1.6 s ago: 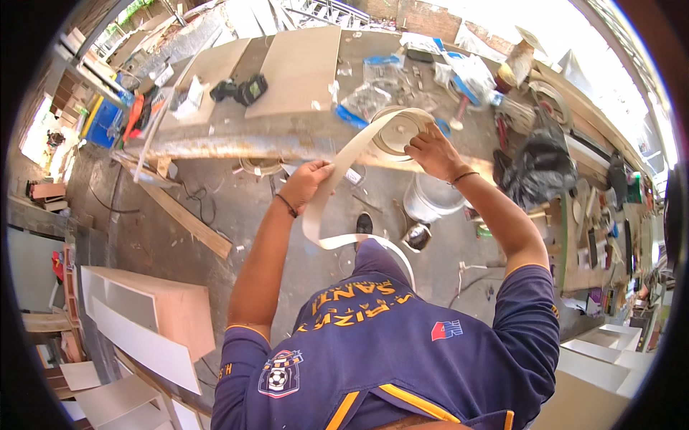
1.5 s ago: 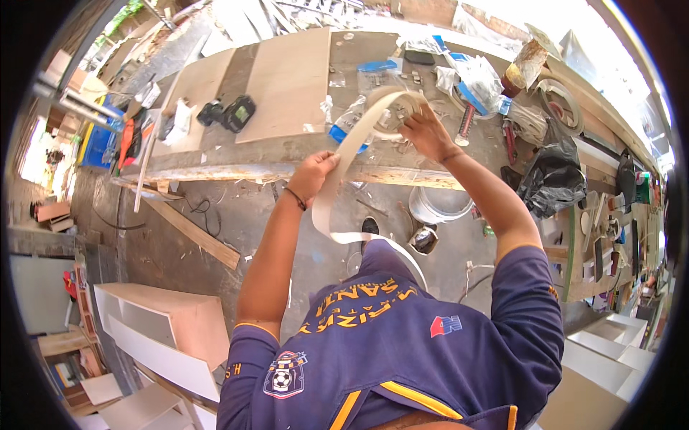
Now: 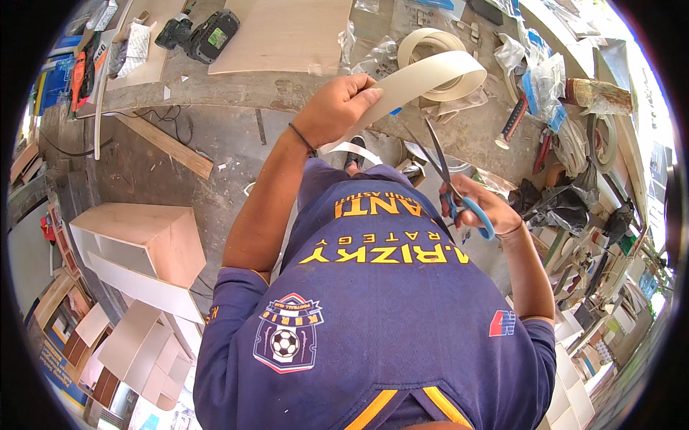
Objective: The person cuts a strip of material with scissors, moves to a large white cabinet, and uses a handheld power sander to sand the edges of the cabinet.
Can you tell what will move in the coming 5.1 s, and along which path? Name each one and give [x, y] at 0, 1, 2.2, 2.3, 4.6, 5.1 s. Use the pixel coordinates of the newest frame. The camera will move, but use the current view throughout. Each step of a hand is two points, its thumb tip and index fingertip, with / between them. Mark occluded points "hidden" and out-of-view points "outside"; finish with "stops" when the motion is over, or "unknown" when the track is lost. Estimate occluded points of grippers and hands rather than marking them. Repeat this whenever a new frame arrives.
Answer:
long cream edge banding strip: [347, 138] [359, 158] [291, 168] [314, 169] [405, 418] [444, 427]
blue-handled scissors: [451, 189] [428, 162] [395, 73] [395, 73] hidden hidden
left hand: [378, 93]/[380, 101] [392, 120]/[395, 127] [165, 61]/[219, 102] [182, 14]/[220, 60] [453, 390]/[450, 388] [456, 426]/[461, 424]
right hand: [465, 213]/[441, 187] [417, 172]/[416, 164] [313, 206]/[325, 166] [331, 217]/[353, 185] unknown

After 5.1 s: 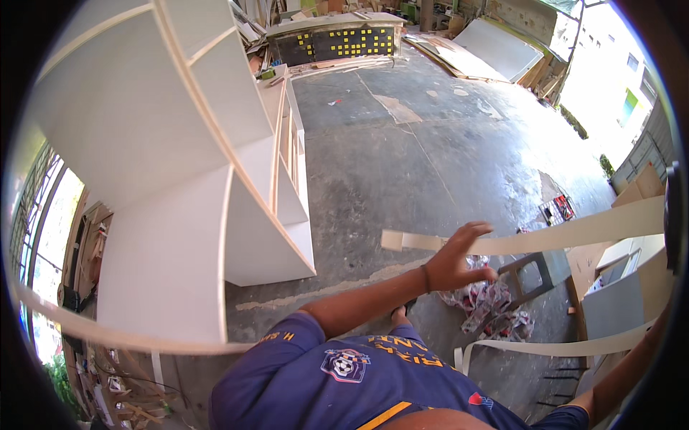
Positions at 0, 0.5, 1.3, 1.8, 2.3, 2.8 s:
long cream edge banding strip: [527, 296] [494, 79] [401, 68] [396, 47] [403, 40] [425, 30]
left hand: [488, 276]/[485, 229] [437, 110]/[440, 98] [359, 33]/[362, 33] [343, 50]/[342, 53] [372, 46]/[368, 47] [403, 46]/[398, 46]

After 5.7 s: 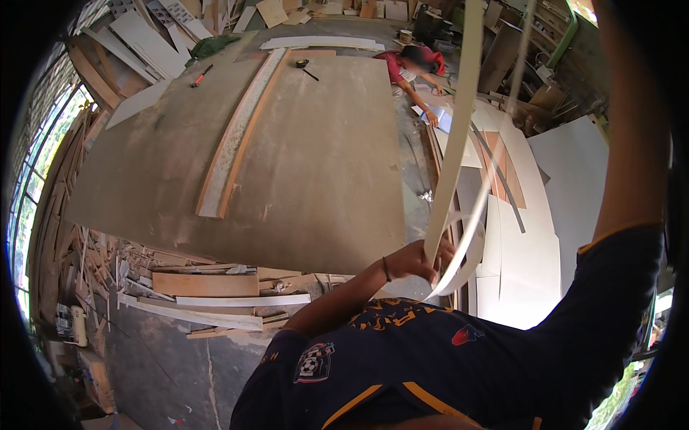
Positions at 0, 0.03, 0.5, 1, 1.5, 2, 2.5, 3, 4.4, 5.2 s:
long cream edge banding strip: [458, 140] [448, 136] [444, 126] [387, 102] [339, 136] [325, 114] [330, 96] [332, 92] [349, 220] [325, 222]
left hand: [438, 278]/[453, 256] [434, 283]/[450, 258] [445, 276]/[454, 267] [436, 207]/[444, 197] [292, 63]/[293, 76] [270, 135]/[269, 145] [269, 143]/[267, 158] [288, 164]/[276, 161] [297, 303]/[285, 294] [192, 188]/[190, 186]

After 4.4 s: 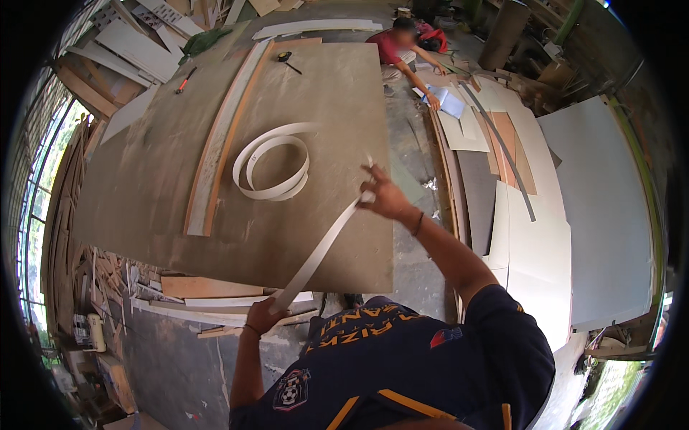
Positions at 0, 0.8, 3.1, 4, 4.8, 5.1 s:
long cream edge banding strip: [336, 231] [306, 239] hidden hidden hidden hidden
left hand: [287, 314]/[276, 305] [167, 221]/[166, 220] outside outside unknown
right hand: [359, 206]/[364, 192] [363, 227]/[364, 218] outside/[240, 426] outside outside outside

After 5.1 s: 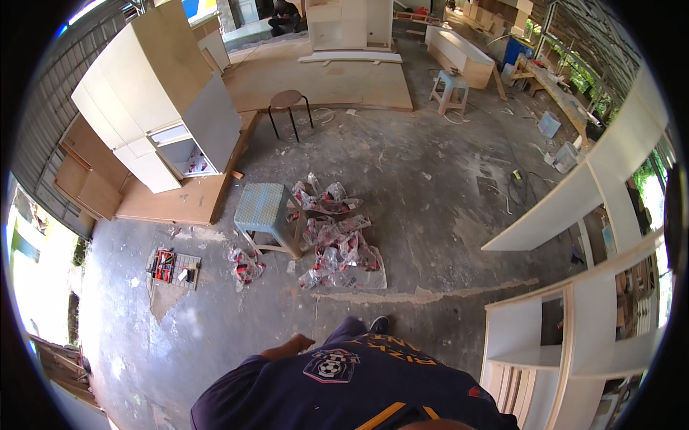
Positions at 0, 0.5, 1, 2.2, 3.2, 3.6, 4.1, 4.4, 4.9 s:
left hand: [313, 344]/[310, 342] [335, 266]/[330, 269] [372, 163]/[370, 167] [376, 69]/[374, 72] [366, 48]/[368, 51] [362, 60]/[364, 64] [363, 65]/[365, 71] [364, 64]/[365, 69] [352, 55]/[357, 60]
right hand: [442, 380]/[443, 375] [440, 200]/[439, 200] [465, 205]/[466, 209] [430, 76]/[431, 79] [400, 44]/[401, 46] [386, 55]/[387, 56] [380, 61]/[382, 60] [381, 60]/[384, 61] [379, 44]/[383, 45]

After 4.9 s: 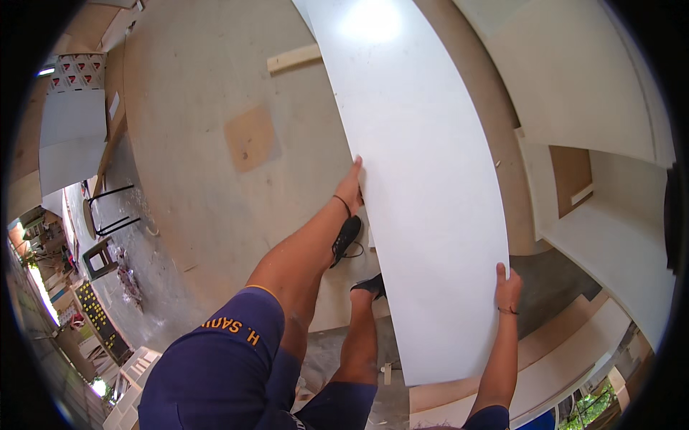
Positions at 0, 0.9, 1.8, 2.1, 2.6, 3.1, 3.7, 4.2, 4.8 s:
long white notched panel: [420, 161] [290, 400] outside outside outside outside outside outside [467, 420]
left hand: [360, 157]/[374, 172] [266, 334]/[292, 345] [265, 417]/[278, 414] outside outside outside outside outside/[469, 424] [469, 421]/[466, 412]
right hand: [499, 263]/[501, 271] outside outside outside outside outside outside outside outside

